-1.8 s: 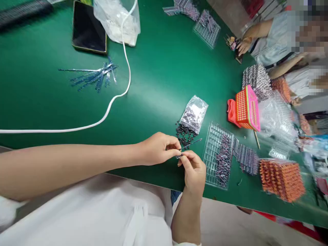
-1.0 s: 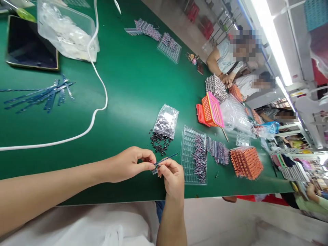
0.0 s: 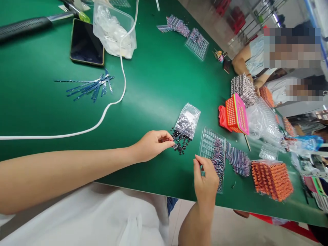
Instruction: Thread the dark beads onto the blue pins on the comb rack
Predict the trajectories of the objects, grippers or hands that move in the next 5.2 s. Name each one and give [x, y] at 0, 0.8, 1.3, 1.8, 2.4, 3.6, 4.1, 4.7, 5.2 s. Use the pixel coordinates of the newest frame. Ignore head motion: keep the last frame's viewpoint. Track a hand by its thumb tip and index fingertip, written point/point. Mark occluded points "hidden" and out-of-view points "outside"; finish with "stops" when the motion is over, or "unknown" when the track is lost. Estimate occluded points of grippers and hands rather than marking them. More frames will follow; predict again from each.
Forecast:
left hand: [177, 143]/[172, 145] [177, 143]/[173, 145] [177, 147]/[173, 150] [177, 160]/[178, 162] [177, 161]/[178, 163] [178, 163]/[179, 164] [179, 162]/[177, 162] [178, 163]/[178, 164] [178, 164]/[178, 166]
right hand: [198, 162]/[195, 157] [185, 158]/[182, 153] [186, 156]/[183, 156] [183, 161]/[183, 159] [184, 161]/[186, 158] stops

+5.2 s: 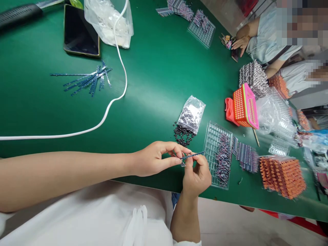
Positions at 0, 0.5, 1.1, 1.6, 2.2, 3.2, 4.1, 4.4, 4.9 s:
thin blue pin strip: [193, 155] [193, 150] [192, 142] [193, 143] [194, 144] [194, 143] [189, 141] stops
left hand: [181, 161]/[181, 163] [182, 161]/[179, 160] [182, 154]/[180, 154] [182, 153]/[180, 155] [181, 153]/[179, 155] [182, 156]/[180, 155] [181, 158]/[177, 158] stops
right hand: [190, 157]/[190, 157] [189, 157]/[190, 158] [187, 160]/[187, 161] stops

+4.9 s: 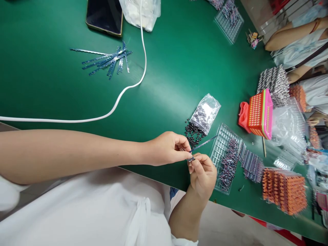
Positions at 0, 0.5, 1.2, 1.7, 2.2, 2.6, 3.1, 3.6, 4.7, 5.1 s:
thin blue pin strip: [204, 143] [203, 146] [202, 148] [201, 149] [200, 151] [203, 144] [203, 149] [202, 156] [203, 134] [203, 126]
small purple comb piece: [191, 160] [189, 162] [188, 163] [186, 163] [186, 164] [190, 156] [189, 156] [189, 163] hidden hidden
left hand: [193, 157]/[188, 157] [191, 158]/[187, 159] [190, 159]/[184, 162] [189, 159]/[184, 162] [188, 161]/[183, 164] [190, 154]/[186, 157] [191, 153]/[186, 156] [193, 159]/[186, 163] [194, 144]/[188, 145] [193, 138]/[188, 140]
right hand: [195, 160]/[194, 160] [192, 163]/[193, 161] [191, 163]/[191, 161] [189, 163]/[189, 162] [188, 163]/[189, 162] [192, 157]/[191, 154] [193, 158]/[191, 157] [195, 161]/[190, 160] [240, 162]/[239, 156] [195, 152]/[192, 148]

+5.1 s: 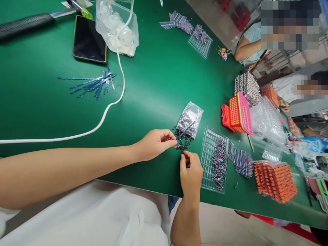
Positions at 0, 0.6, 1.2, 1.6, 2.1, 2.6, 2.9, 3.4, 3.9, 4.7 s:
thin blue pin strip: [187, 130] [185, 131] [185, 133] [191, 143] [191, 144] [192, 152] [193, 156] [193, 157] [194, 162] [194, 155]
small purple comb piece: hidden hidden hidden [181, 158] [183, 161] [183, 162] [182, 164] [182, 164] [181, 166] [181, 162]
left hand: [178, 142]/[175, 144] [178, 143]/[175, 145] [179, 144]/[175, 147] [181, 154]/[179, 155] [183, 158]/[181, 157] [181, 160]/[181, 161] [181, 161]/[180, 163] [180, 162]/[180, 164] [180, 164]/[180, 166] [179, 160]/[179, 162]
right hand: [184, 156]/[182, 153] [188, 155]/[186, 153] [186, 155]/[184, 156] [185, 160]/[183, 158] [186, 160]/[188, 158] [186, 161]/[187, 159] stops

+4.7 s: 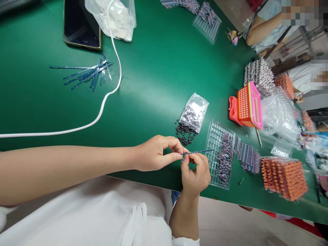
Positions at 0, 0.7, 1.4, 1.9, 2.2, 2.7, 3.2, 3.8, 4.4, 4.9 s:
thin blue pin strip: [198, 152] [196, 141] [196, 141] [197, 142] [197, 143] [197, 141] [196, 145] [196, 142] [192, 139] [192, 138]
left hand: [181, 157]/[181, 159] [184, 153]/[182, 154] [184, 153]/[182, 154] [185, 153]/[181, 154] [185, 153]/[181, 154] [184, 154]/[183, 152] [183, 155]/[183, 156] [183, 155]/[180, 156] stops

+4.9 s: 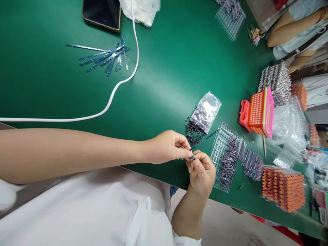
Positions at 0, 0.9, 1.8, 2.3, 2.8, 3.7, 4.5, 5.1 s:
thin blue pin strip: [204, 139] [204, 141] [203, 146] [203, 150] [202, 150] [208, 149] [209, 161] [210, 159]
small purple comb piece: [192, 158] [191, 157] [187, 161] [186, 162] [186, 161] [191, 157] stops
left hand: [192, 157]/[189, 156] [192, 155]/[188, 155] [190, 159]/[185, 161] [188, 158]/[184, 162] [188, 159]/[183, 162] [190, 154]/[188, 158] [189, 154]/[189, 160] [191, 152]/[190, 158]
right hand: [195, 159]/[193, 160] [194, 157]/[192, 158] [189, 161]/[189, 160] [188, 161]/[188, 160] [189, 161]/[188, 159] [193, 159]/[192, 158] stops

